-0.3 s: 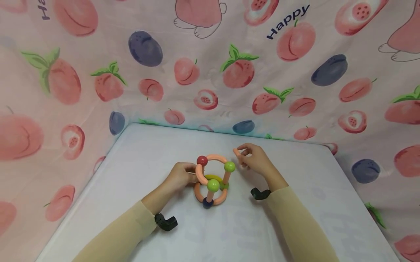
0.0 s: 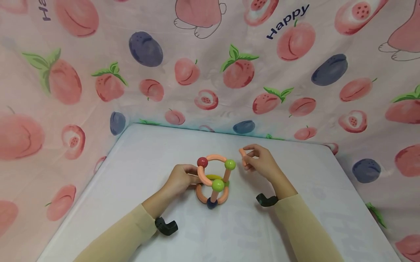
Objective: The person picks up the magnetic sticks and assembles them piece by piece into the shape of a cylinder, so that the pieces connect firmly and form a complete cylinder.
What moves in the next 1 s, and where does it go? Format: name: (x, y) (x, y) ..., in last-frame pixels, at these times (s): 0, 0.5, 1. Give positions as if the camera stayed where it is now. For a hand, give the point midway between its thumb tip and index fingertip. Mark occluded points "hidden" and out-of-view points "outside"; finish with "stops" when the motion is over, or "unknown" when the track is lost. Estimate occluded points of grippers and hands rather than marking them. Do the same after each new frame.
curved peach magnetic stick: (244, 158) (248, 164) (245, 171)
right hand: (243, 153) (248, 159) (247, 168)

